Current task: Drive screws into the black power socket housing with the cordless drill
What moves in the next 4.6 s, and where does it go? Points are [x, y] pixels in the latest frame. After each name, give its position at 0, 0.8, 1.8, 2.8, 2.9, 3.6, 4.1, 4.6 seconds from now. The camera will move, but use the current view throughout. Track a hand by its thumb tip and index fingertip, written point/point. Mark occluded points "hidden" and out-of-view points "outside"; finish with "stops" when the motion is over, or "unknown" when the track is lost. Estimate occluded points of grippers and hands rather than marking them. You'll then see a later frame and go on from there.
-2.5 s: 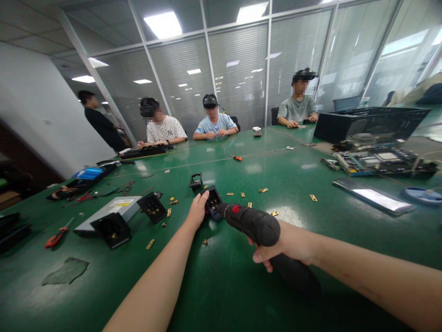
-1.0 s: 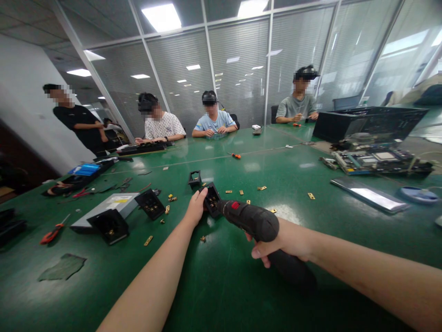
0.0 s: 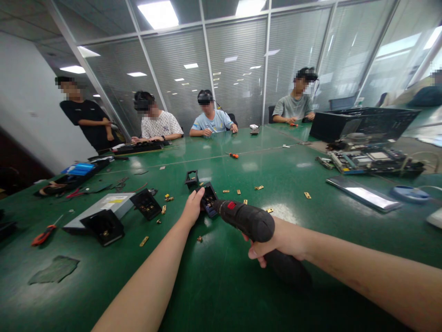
black and red cordless drill: [256, 226] [256, 226] [259, 221] [258, 222] [258, 222] [258, 221] [261, 213] [255, 220]
right hand: [251, 262]/[248, 241] [250, 261]/[247, 242] [253, 254]/[247, 237] [253, 255]/[246, 238] [253, 256]/[249, 238] [254, 255]/[248, 238] [256, 241]/[245, 234] [248, 251]/[239, 233]

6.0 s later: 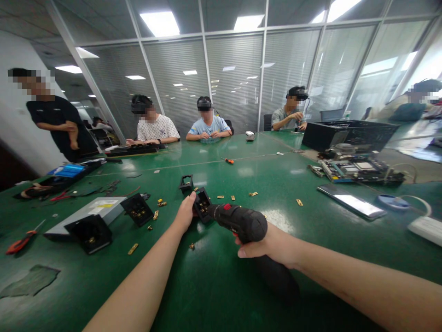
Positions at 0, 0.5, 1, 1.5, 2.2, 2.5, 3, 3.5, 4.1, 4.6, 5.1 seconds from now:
black and red cordless drill: [250, 227] [252, 227] [252, 226] [251, 228] [251, 226] [249, 226] [247, 226] [245, 230] [248, 241] [249, 237] [250, 236]
left hand: [195, 193]/[203, 199] [195, 193]/[202, 199] [195, 193]/[203, 199] [196, 193]/[204, 198] [196, 193]/[203, 197] [196, 193]/[202, 196] [198, 196]/[202, 194] [199, 202]/[200, 196] [189, 195]/[197, 195] stops
right hand: [240, 259]/[236, 237] [240, 260]/[232, 228] [240, 258]/[235, 236] [241, 260]/[236, 237] [240, 255]/[234, 232] [240, 255]/[240, 239] [239, 256]/[240, 241] [240, 261]/[242, 244] [241, 270]/[240, 246] [240, 268]/[237, 242] [241, 266]/[240, 244]

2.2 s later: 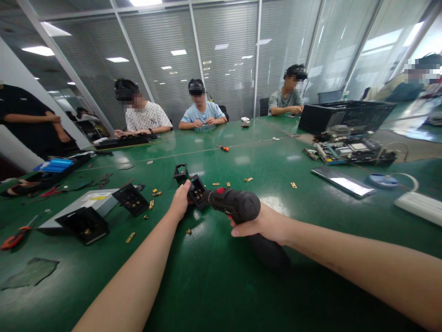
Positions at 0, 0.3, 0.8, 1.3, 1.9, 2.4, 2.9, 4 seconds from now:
black and red cordless drill: [244, 208] [242, 209] [240, 210] [238, 213] [241, 223] [242, 220] stops
left hand: [189, 181]/[197, 185] [189, 181]/[197, 184] [191, 184]/[196, 182] [193, 190]/[194, 184] [182, 183]/[190, 183] stops
right hand: [233, 237]/[227, 216] [233, 237]/[233, 222] [232, 237]/[234, 223] [233, 242]/[235, 227] [234, 250]/[233, 228] [233, 248]/[231, 224] [234, 246]/[233, 227] [233, 247]/[230, 224]

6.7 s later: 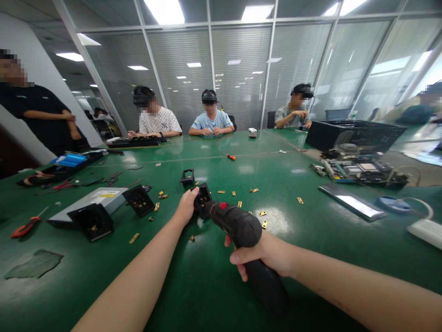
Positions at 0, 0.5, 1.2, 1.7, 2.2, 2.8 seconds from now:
black and red cordless drill: [244, 230] [245, 231] [243, 232] [243, 236] [241, 252] [242, 250]
left hand: [198, 188]/[202, 195] [198, 188]/[204, 194] [197, 188]/[203, 194] [196, 188]/[201, 191] [189, 186]/[195, 190] [188, 187]/[193, 193]
right hand: [231, 265]/[228, 247] [231, 265]/[231, 249] [231, 269]/[234, 252] [232, 273]/[236, 260] [231, 293]/[235, 275] [231, 291]/[236, 276]

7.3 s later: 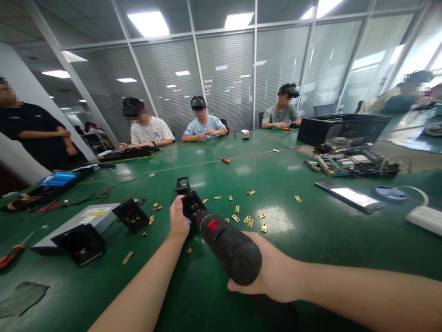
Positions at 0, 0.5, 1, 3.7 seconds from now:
black and red cordless drill: [238, 256] [240, 254] [245, 251] [254, 239]
right hand: [230, 297]/[224, 260] [228, 295]/[223, 258] [229, 290]/[231, 259] [235, 274]/[232, 254]

